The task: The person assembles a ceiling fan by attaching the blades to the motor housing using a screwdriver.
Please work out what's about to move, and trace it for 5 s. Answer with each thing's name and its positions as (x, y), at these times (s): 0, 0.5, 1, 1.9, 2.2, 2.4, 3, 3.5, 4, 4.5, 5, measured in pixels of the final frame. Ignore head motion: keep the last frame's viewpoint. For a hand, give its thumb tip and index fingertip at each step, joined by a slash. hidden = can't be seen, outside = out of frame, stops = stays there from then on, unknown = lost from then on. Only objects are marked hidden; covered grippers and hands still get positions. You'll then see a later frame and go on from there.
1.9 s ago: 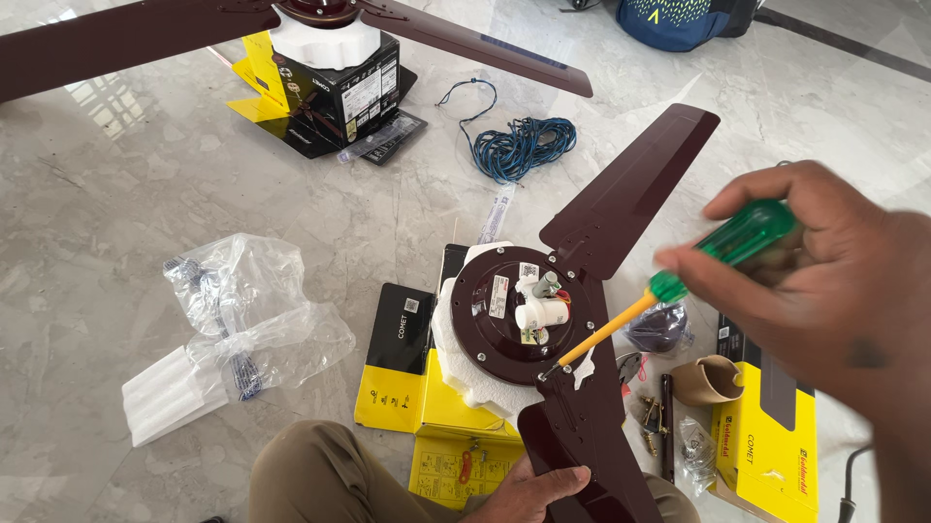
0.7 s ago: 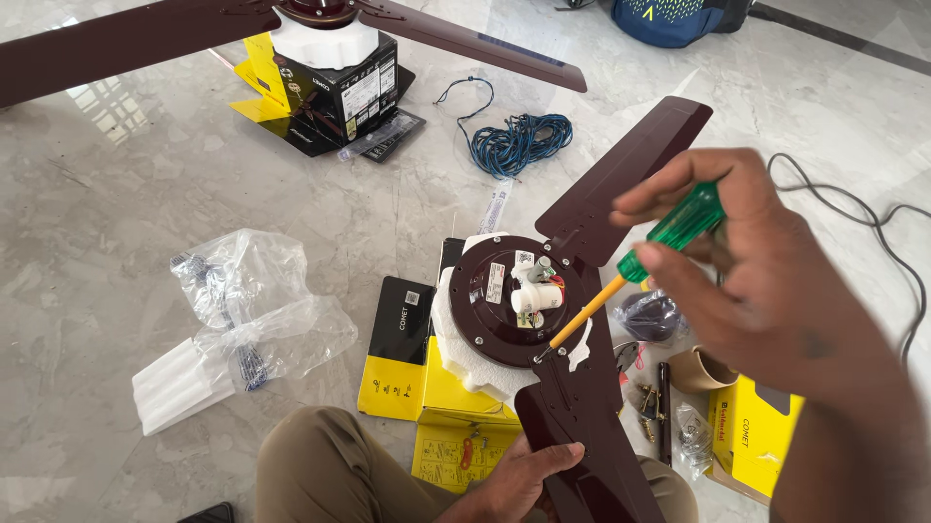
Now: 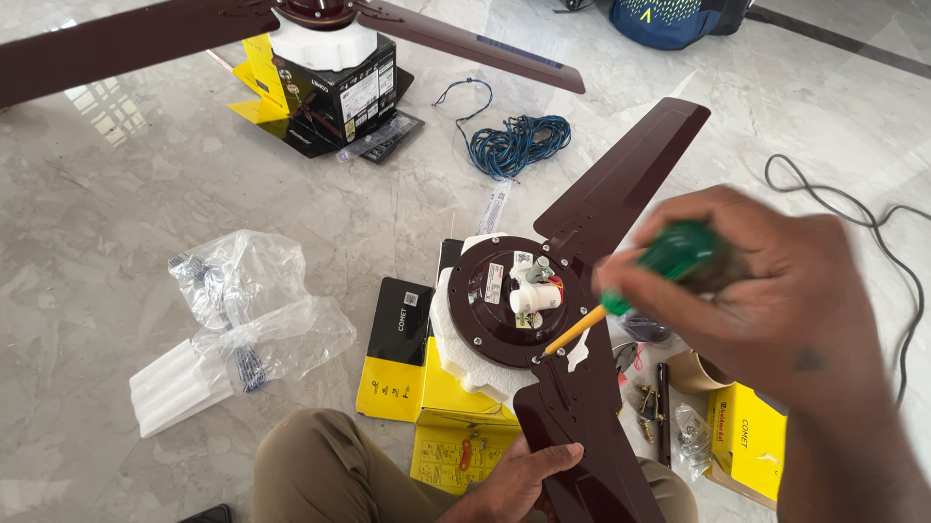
screwdriver with green handle and yellow shaft: (617, 299) (625, 266) (608, 260) (628, 253) (651, 266) (641, 277) (601, 304) (595, 280) (595, 292) (636, 288) (631, 268)
right hand: (610, 284)/(634, 253) (653, 215)/(654, 201) (625, 230)/(621, 196) (678, 162)/(655, 154) (668, 205)/(669, 195) (684, 171)/(675, 233) (666, 157)/(659, 245) (662, 141)/(666, 218) (640, 139)/(662, 217) (720, 130)/(700, 234) (674, 141)/(706, 218)

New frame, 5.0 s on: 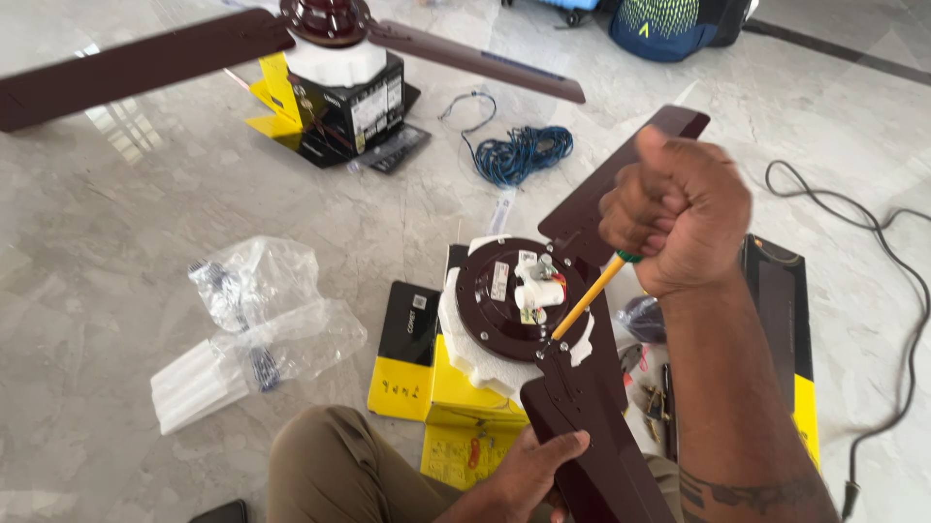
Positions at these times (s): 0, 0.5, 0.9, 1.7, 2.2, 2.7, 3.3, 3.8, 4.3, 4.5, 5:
screwdriver with green handle and yellow shaft: (623, 257) (603, 269) (632, 262) (644, 259) (650, 286) (648, 269) (655, 266) (655, 286) (648, 278) (648, 268) (625, 270)
left hand: (582, 436)/(589, 428) (576, 435)/(585, 445) (597, 321)/(576, 279) (641, 261)/(625, 263) (650, 267)/(647, 279) (658, 293)/(642, 291) (659, 276)/(644, 287) (657, 263)/(635, 232) (651, 276)/(644, 278) (663, 270)/(649, 269) (671, 268)/(623, 236)
right hand: (656, 142)/(688, 211) (668, 118)/(665, 206) (686, 130)/(680, 205) (690, 150)/(682, 229) (701, 186)/(723, 243) (655, 159)/(667, 236) (724, 142)/(720, 222) (763, 172)/(732, 244) (704, 143)/(720, 226) (712, 136)/(717, 223) (679, 130)/(666, 222)

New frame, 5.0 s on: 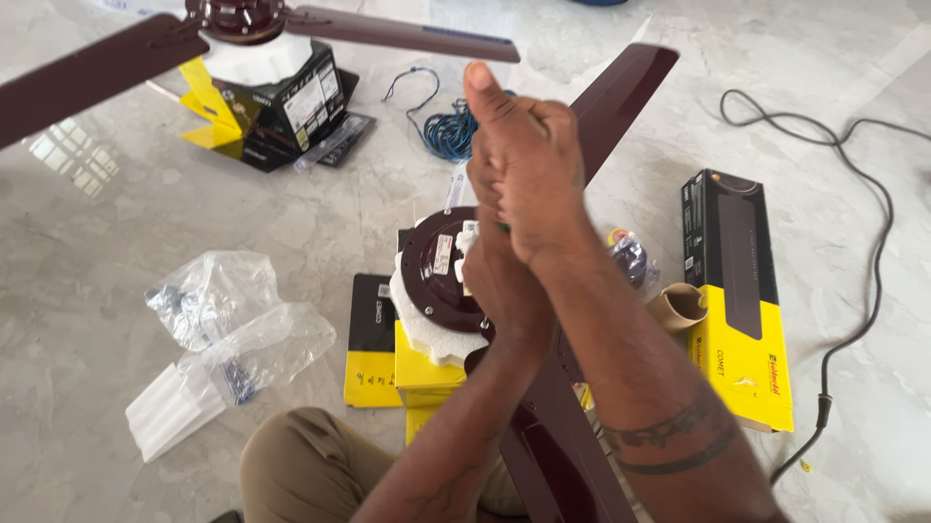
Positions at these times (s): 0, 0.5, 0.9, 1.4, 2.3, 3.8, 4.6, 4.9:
screwdriver with green handle and yellow shaft: (502, 227) (517, 221) (528, 189) (540, 152) (543, 178) (546, 231) (541, 221) (542, 198)
left hand: (563, 216)/(514, 192) (544, 197)/(529, 197) (538, 213)/(520, 228) (552, 229)/(533, 244) (554, 274)/(541, 236) (567, 240)/(566, 203) (545, 242)/(552, 241) (544, 230)/(533, 215)
right hand: (485, 71)/(514, 171) (493, 144)/(545, 170) (477, 93)/(529, 170) (504, 88)/(535, 163) (531, 97)/(509, 191) (543, 70)/(581, 175) (596, 85)/(559, 172) (541, 112)/(550, 99)

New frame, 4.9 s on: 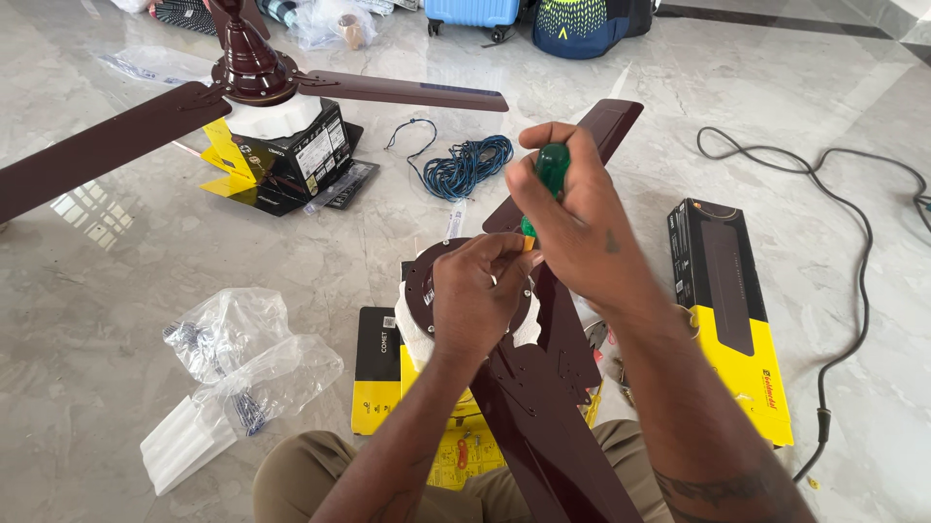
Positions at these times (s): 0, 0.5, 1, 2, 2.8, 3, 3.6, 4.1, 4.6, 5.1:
screwdriver with green handle and yellow shaft: (531, 227) (539, 227) (541, 231) (534, 231) (529, 226) (527, 235) hidden hidden (533, 228) (569, 192)
left hand: (536, 255)/(526, 243) (543, 257)/(534, 260) (548, 256)/(538, 258) (545, 253)/(533, 259) (528, 256)/(537, 228) (535, 253)/(530, 253) (558, 284)/(553, 267) (554, 248)/(534, 240) (548, 235)/(527, 220) (565, 255)/(544, 256)
right hand: (522, 155)/(531, 145) (515, 180)/(542, 149) (505, 186)/(537, 146) (506, 190)/(532, 152) (525, 192)/(528, 155) (515, 191)/(533, 181) (543, 115)/(526, 192) (541, 119)/(524, 198) (515, 148)/(538, 203) (531, 133)/(531, 190)

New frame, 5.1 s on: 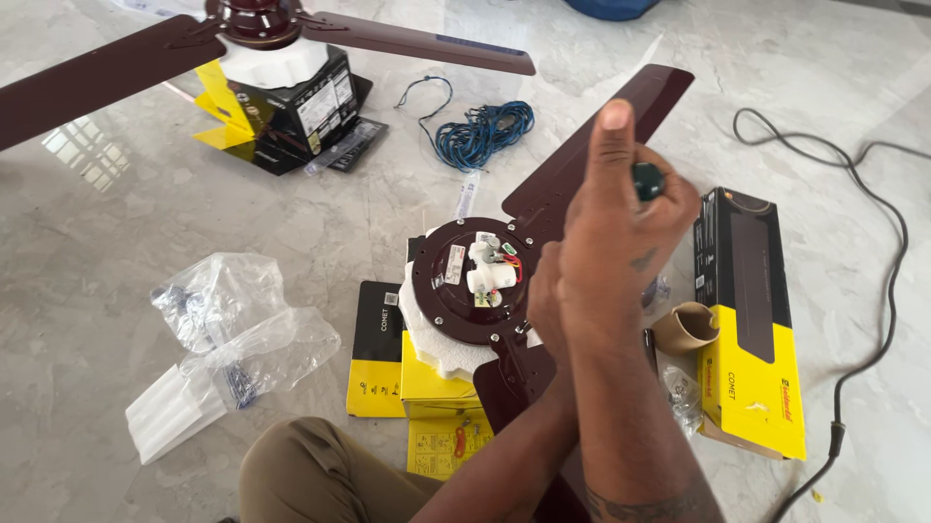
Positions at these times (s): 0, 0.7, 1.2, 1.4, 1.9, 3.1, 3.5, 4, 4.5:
screwdriver with green handle and yellow shaft: (637, 192) (587, 254) (638, 194) (597, 245) (586, 259) (600, 275) (584, 309) (589, 258) (569, 274)
left hand: (614, 259)/(589, 257) (605, 249)/(596, 248) (599, 240)/(582, 241) (590, 241)/(591, 237) (608, 257)/(594, 248) (633, 285)/(603, 290) (557, 287)/(562, 269) (461, 226)/(464, 225) (460, 225)/(464, 222)
right hand: (614, 119)/(597, 187) (595, 124)/(605, 203) (623, 129)/(600, 209) (644, 135)/(632, 196) (645, 127)/(631, 224) (636, 167)/(618, 200) (681, 190)/(625, 253) (698, 147)/(610, 234) (630, 158)/(629, 248)

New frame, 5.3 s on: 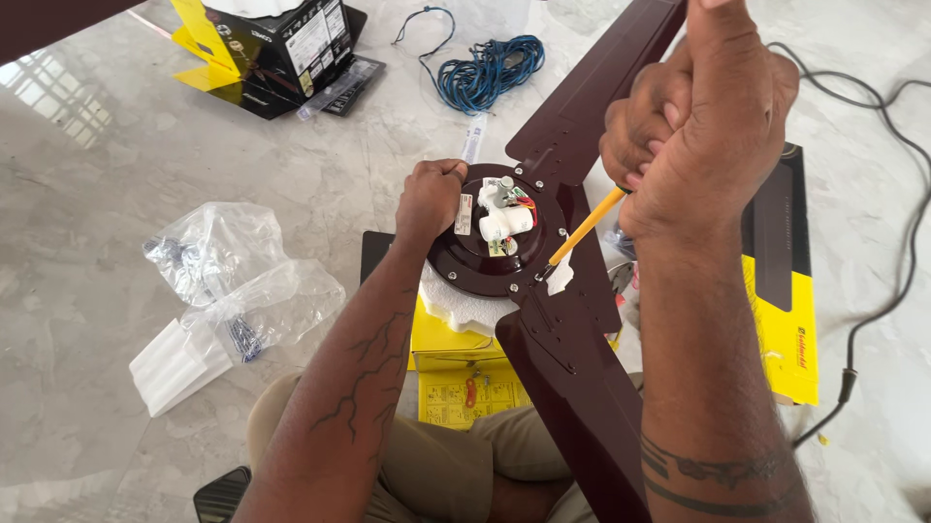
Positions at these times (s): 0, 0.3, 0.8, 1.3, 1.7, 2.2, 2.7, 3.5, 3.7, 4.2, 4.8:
screwdriver with green handle and yellow shaft: (620, 192) (593, 221) (600, 227) (604, 211) (628, 202) (608, 212) (742, 160) (543, 186) (539, 193) (536, 198) (535, 202)
right hand: outside/(691, 130) outside/(678, 135) (778, 56)/(742, 172) (774, 19)/(718, 136) (710, 17)/(714, 148) outside/(700, 92) outside/(899, 128) (503, 209)/(528, 210) (503, 206)/(522, 207) stops

